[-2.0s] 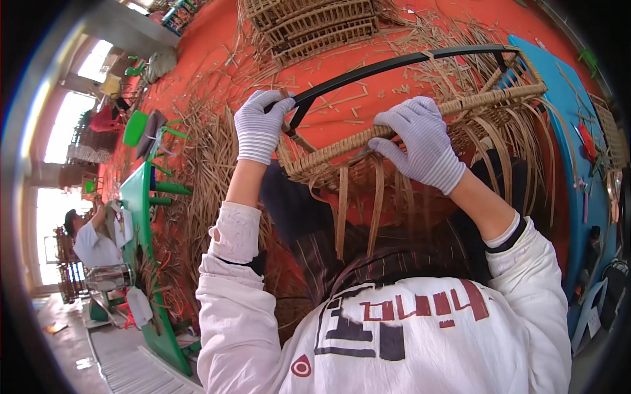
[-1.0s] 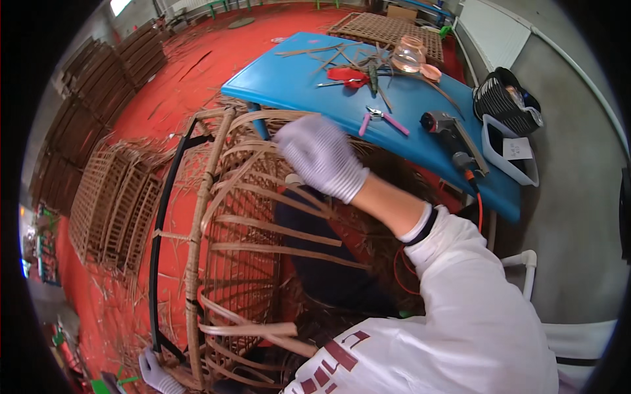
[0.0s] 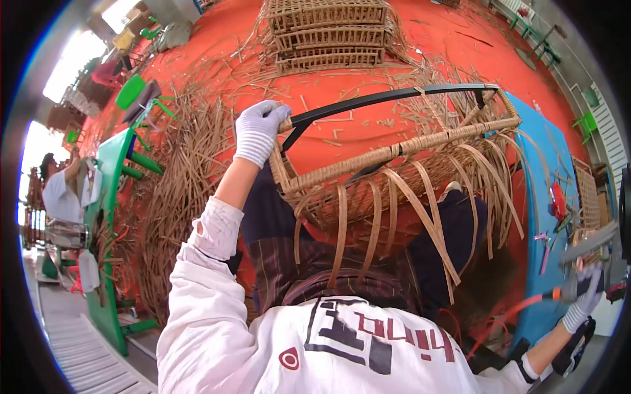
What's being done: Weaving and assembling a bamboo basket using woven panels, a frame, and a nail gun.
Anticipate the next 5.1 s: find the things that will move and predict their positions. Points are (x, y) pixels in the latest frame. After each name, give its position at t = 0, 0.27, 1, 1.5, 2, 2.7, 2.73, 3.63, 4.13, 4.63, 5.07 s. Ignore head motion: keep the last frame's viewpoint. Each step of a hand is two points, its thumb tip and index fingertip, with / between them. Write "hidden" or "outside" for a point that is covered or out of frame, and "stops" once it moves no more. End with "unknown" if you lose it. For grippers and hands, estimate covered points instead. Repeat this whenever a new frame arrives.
woven basket with black metal frame: (394, 158) (391, 163) (321, 172) (316, 175) (319, 178) (342, 168) (342, 169) (346, 173) (350, 175) (393, 167) (396, 156)
gray pneumatic nail gun: (590, 264) (565, 165) (326, 121) (306, 118) (304, 119) (286, 100) (284, 100) (287, 106) (301, 105) (548, 152) (556, 267)
left hand: (286, 107)/(284, 113) (296, 108)/(292, 113) (303, 98)/(301, 100) (305, 95)/(302, 98) (308, 95)/(303, 99) (305, 97)/(304, 101) (305, 97)/(304, 101) (303, 99)/(303, 102) (303, 100)/(303, 102) (297, 106)/(300, 110) (264, 108)/(267, 113)
right hand: (594, 267)/(588, 273) (551, 197)/(556, 182) (387, 108)/(348, 100) (367, 99)/(333, 98) (362, 97)/(333, 96) (330, 100)/(353, 107) (327, 96)/(349, 106) (310, 97)/(325, 110) (307, 100)/(333, 112) (560, 142)/(544, 150) (546, 273)/(553, 277)

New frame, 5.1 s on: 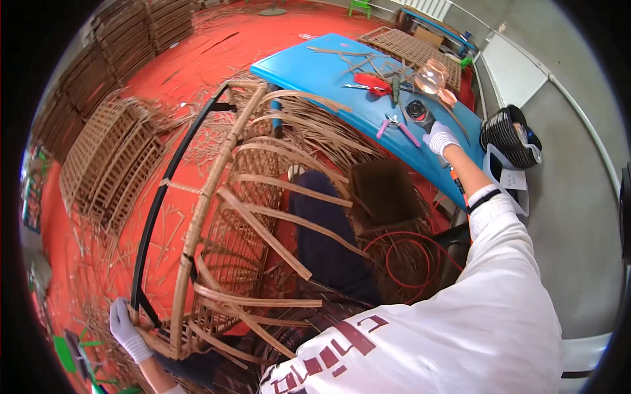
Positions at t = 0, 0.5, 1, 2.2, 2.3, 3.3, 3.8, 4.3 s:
woven basket with black metal frame: (217, 222) (208, 228) (202, 263) (198, 282) (198, 283) (208, 263) (234, 302) (211, 290)
gray pneumatic nail gun: (428, 122) (442, 139) hidden hidden hidden hidden hidden hidden
pink-handled cutters: (394, 126) (383, 124) (349, 78) (134, 307) (135, 307) (408, 93) (324, 239) (324, 239)
left hand: (119, 303)/(125, 303) (115, 317)/(120, 317) (127, 309)/(124, 307) (126, 308)/(123, 308) (127, 309)/(124, 308) (142, 313)/(143, 308) (159, 335)/(171, 329) (124, 304)/(139, 298)
right hand: (425, 136)/(436, 131) (382, 124)/(404, 123) (353, 76)/(354, 76) (153, 283)/(132, 277) (153, 283)/(133, 278) (399, 89)/(402, 77) (242, 273)/(228, 266) (200, 273)/(210, 264)

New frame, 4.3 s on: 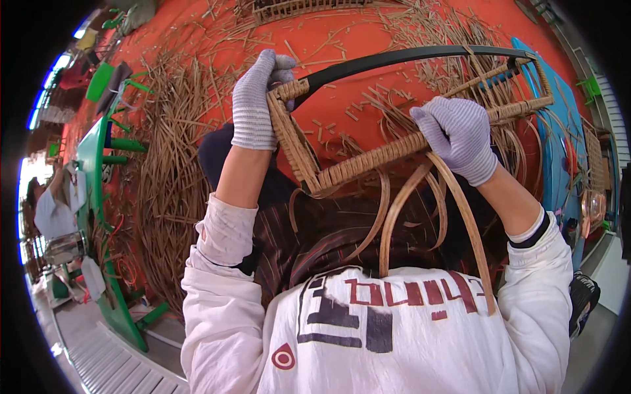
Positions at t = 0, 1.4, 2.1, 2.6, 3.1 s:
woven basket with black metal frame: (399, 138) (400, 87) (400, 92) (396, 100) (448, 114)
left hand: (266, 51)/(289, 63) (304, 147)/(305, 144) (319, 172)/(333, 175) (201, 129)/(228, 138) (343, 146)/(344, 124)
right hand: (413, 116)/(425, 120) (395, 46)/(398, 46) (400, 58)/(404, 61) (404, 65)/(407, 65) (330, 120)/(329, 100)

